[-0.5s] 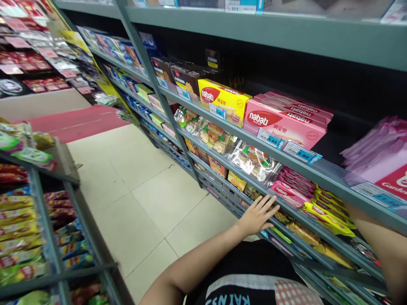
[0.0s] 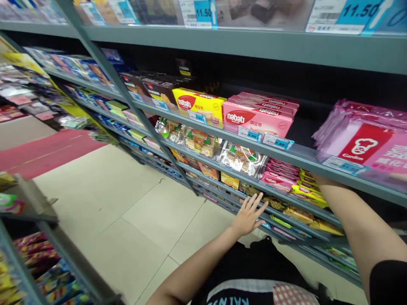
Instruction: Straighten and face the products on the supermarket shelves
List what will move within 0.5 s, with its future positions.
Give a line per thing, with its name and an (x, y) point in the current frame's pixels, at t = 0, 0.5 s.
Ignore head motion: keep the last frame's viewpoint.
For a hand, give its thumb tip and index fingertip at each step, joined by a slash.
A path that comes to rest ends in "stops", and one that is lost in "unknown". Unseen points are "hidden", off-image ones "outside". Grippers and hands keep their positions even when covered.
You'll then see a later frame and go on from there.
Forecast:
left hand: (266, 223)/(268, 203) (232, 239)/(233, 224)

